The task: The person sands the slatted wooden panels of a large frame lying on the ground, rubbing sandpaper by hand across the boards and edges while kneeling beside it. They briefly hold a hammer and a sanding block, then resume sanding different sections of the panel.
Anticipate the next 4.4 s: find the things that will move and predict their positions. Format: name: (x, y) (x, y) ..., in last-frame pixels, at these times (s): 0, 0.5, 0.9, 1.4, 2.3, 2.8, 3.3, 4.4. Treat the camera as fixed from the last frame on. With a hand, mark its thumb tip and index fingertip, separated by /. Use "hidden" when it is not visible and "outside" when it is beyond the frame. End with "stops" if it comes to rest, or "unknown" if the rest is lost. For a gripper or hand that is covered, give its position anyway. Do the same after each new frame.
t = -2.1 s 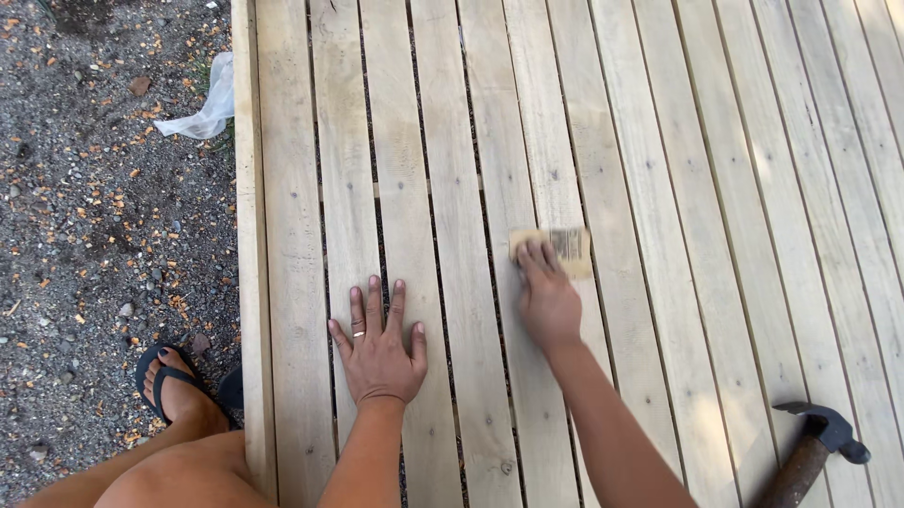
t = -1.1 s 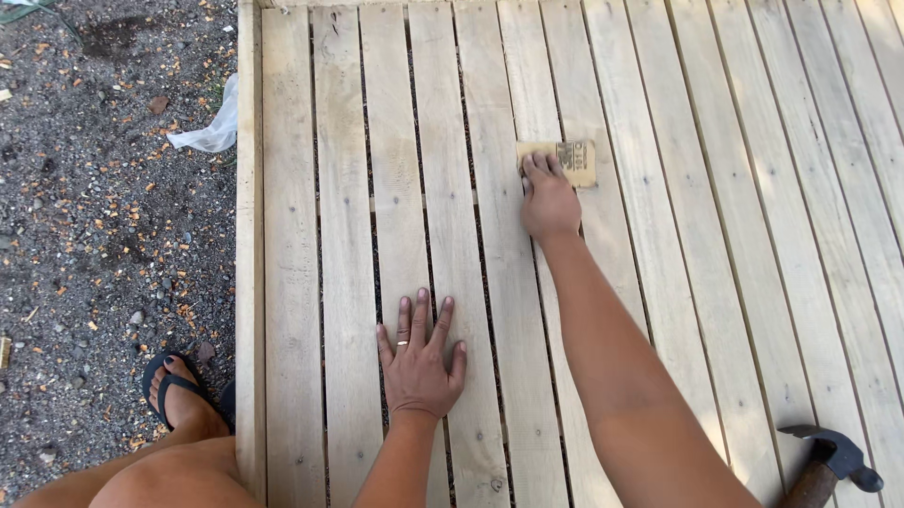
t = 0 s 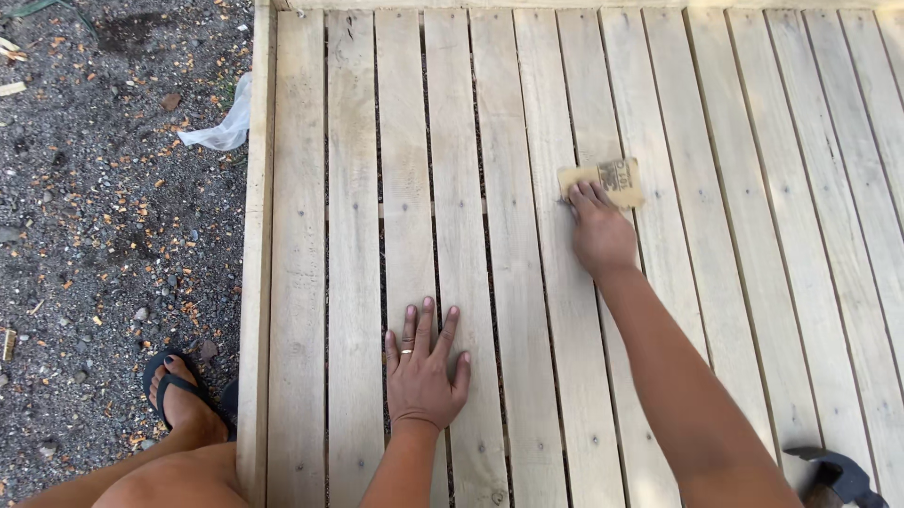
tan sandpaper piece with black grit side: (600, 185) (622, 281) (625, 191) (632, 498) (367, 298) (364, 174) (313, 53) (277, 46)
left hand: (462, 354)/(451, 306) (460, 357)/(451, 310) (457, 345)/(447, 298) (487, 375)/(480, 310) (385, 299)/(386, 273) (377, 184)/(383, 159) (322, 53)/(287, 21) (301, 66)/(294, 45)
right hand: (575, 204)/(570, 186) (608, 310)/(594, 285) (603, 207)/(592, 183) (618, 470)/(617, 451) (474, 184)/(514, 157) (483, 231)/(517, 206) (475, 233)/(510, 209) (446, 159)/(474, 130)

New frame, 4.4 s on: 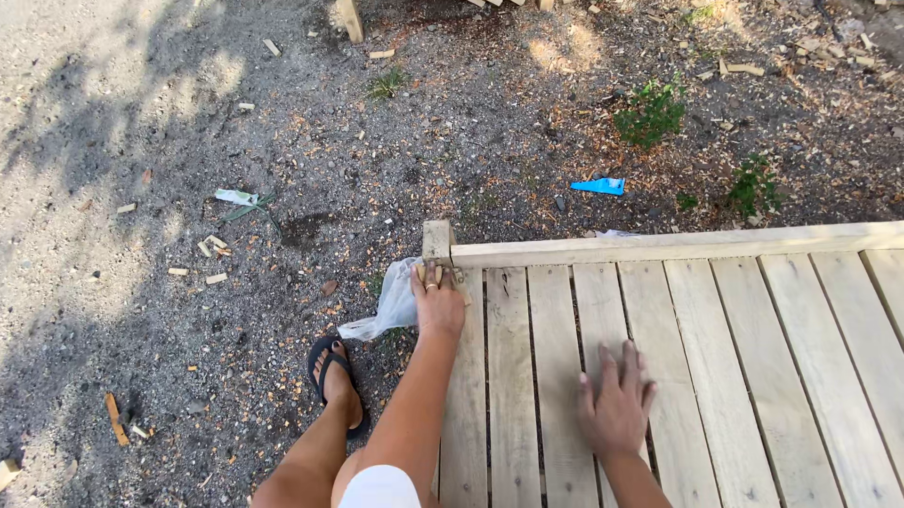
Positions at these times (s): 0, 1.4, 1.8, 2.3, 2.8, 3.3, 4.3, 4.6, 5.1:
tan sandpaper piece with black grit side: (432, 274) (493, 407) (471, 324) (506, 354) (444, 339) (492, 344) (506, 367) (501, 293) (506, 356)
left hand: (452, 292)/(445, 269) (519, 400)/(501, 366) (493, 316)/(475, 291) (485, 333)/(491, 328) (414, 327)/(431, 330) (459, 324)/(468, 317) (440, 345)/(424, 345) (446, 345)/(432, 343) (448, 348)/(438, 345)
right hand: (587, 379)/(616, 347) (574, 365)/(602, 335) (578, 358)/(605, 326) (522, 329)/(506, 324) (461, 289)/(463, 261) (518, 326)/(499, 314) (482, 381)/(481, 348) (470, 298)/(468, 271) (496, 373)/(474, 336)

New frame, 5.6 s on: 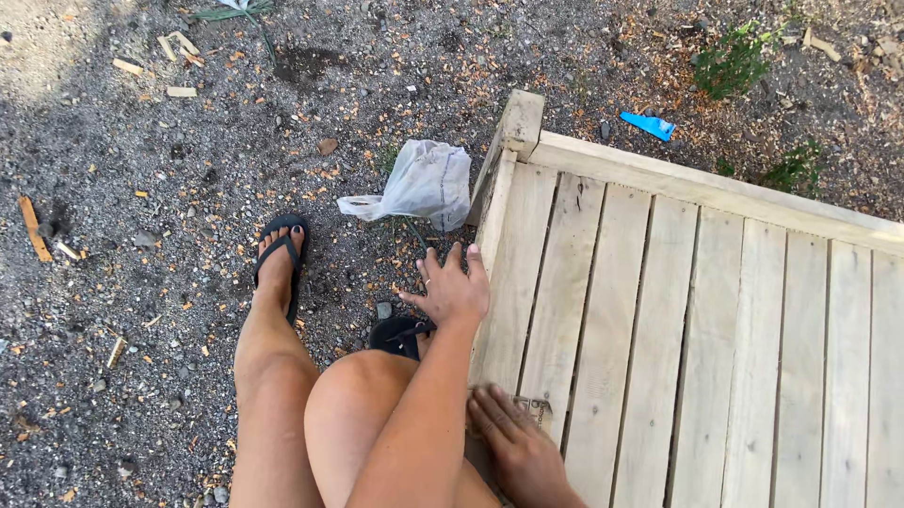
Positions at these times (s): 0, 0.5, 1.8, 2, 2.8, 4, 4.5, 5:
tan sandpaper piece with black grit side: (514, 416) (530, 338) (536, 308) (521, 387) (520, 375) (537, 323) (524, 346) (530, 242)
left hand: (473, 250)/(456, 244) (476, 247)/(457, 243) (484, 247)/(471, 254) (486, 248)/(463, 255) (491, 252)/(467, 251) (464, 262)/(454, 266) (457, 266)/(443, 269) (454, 268)/(440, 272)
right hand: (493, 430)/(473, 395) (503, 356)/(492, 320) (502, 320)/(497, 283) (485, 389)/(475, 357) (491, 380)/(482, 345) (521, 333)/(506, 300) (505, 359)/(490, 322) (510, 261)/(502, 224)

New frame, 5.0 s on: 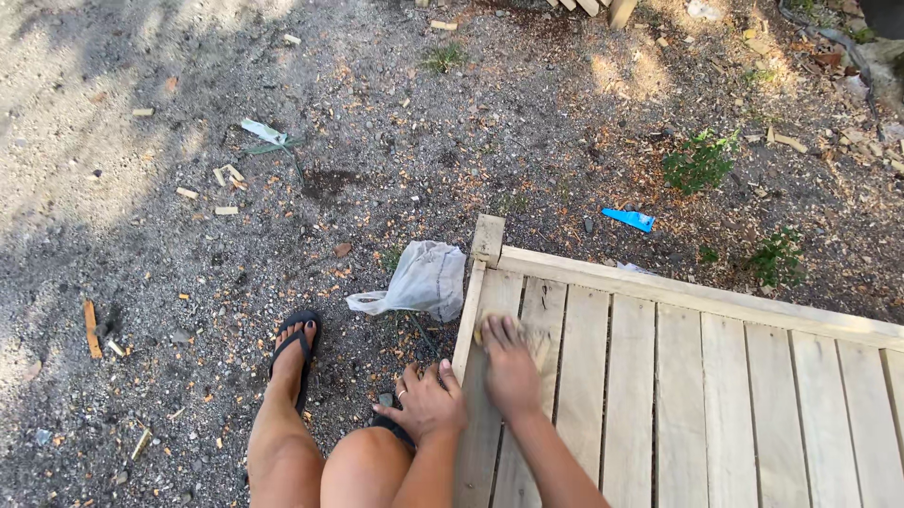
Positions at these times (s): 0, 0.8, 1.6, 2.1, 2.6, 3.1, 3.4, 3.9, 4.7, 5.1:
tan sandpaper piece with black grit side: (513, 339) outside (574, 449) (563, 481) (555, 315) (549, 314) (541, 435) (549, 332) (556, 465) (571, 320)
right hand: (496, 356)/(487, 322) outside/(520, 484) (564, 474)/(551, 433) (552, 503)/(539, 454) (533, 327)/(527, 294) (535, 328)/(525, 293) (526, 449)/(515, 411) (532, 343)/(526, 312) (536, 474)/(530, 437) (551, 331)/(547, 298)

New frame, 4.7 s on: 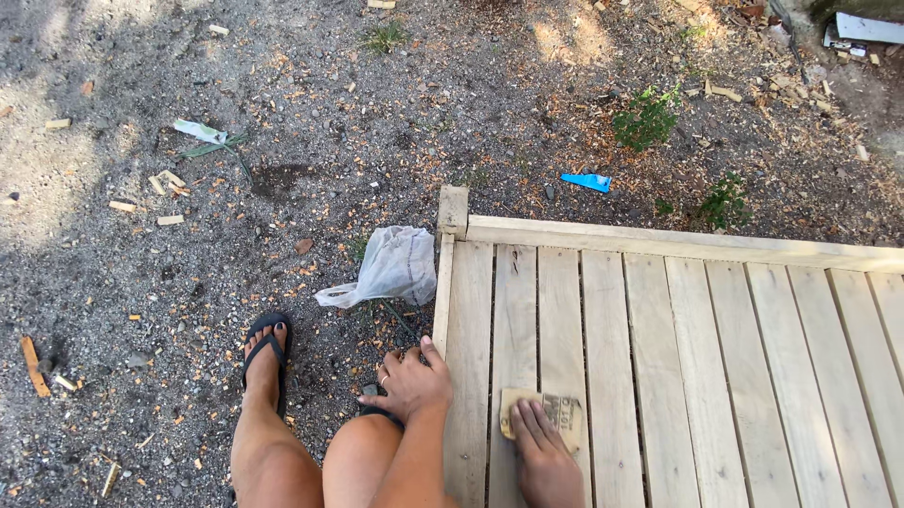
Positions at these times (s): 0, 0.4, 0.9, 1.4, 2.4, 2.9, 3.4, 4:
tan sandpaper piece with black grit side: (541, 418) (539, 278) (548, 296) (544, 461) (514, 304) (504, 391) (505, 384) (499, 362)
left hand: (426, 341)/(415, 349) (426, 341)/(418, 349) (426, 341)/(417, 349) (445, 330)/(396, 308) (529, 311)/(525, 281) (520, 408)/(516, 373) (516, 403)/(518, 370) (509, 379)/(507, 351)
right hand: (523, 430)/(513, 396) (521, 291)/(513, 260) (535, 315)/(522, 281) (539, 472)/(525, 438) (605, 353)/(629, 327) stops

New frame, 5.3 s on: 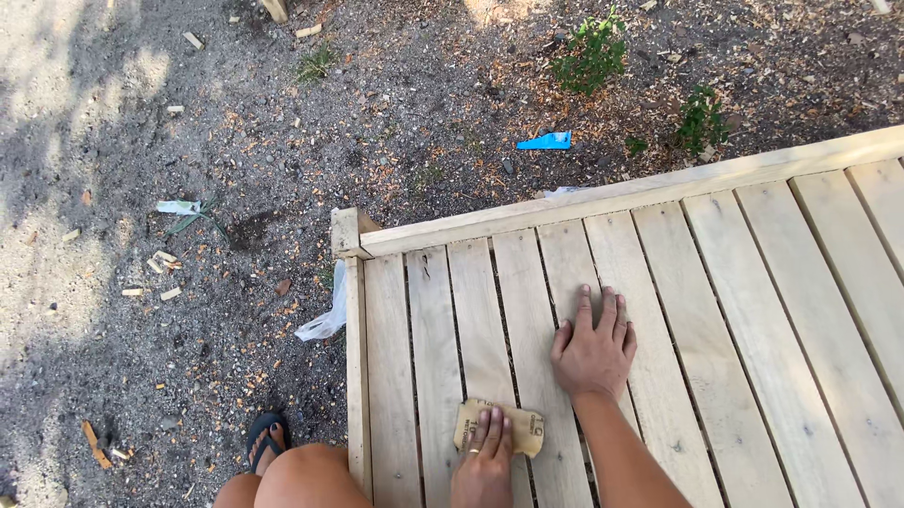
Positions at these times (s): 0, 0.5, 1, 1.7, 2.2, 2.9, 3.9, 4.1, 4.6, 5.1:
tan sandpaper piece with black grit side: (499, 428) (497, 374) (480, 257) (483, 289) (480, 254) (485, 268) (465, 342) (454, 266) (471, 298) (461, 364)
left hand: (503, 450)/(506, 412) (499, 403)/(502, 361) (487, 283)/(486, 253) (486, 320)/(488, 285) (484, 284)/(486, 255) (491, 289)/(491, 260) (466, 368)/(468, 332) (465, 285)/(463, 259) (467, 326)/(473, 292) (459, 391)/(461, 355)

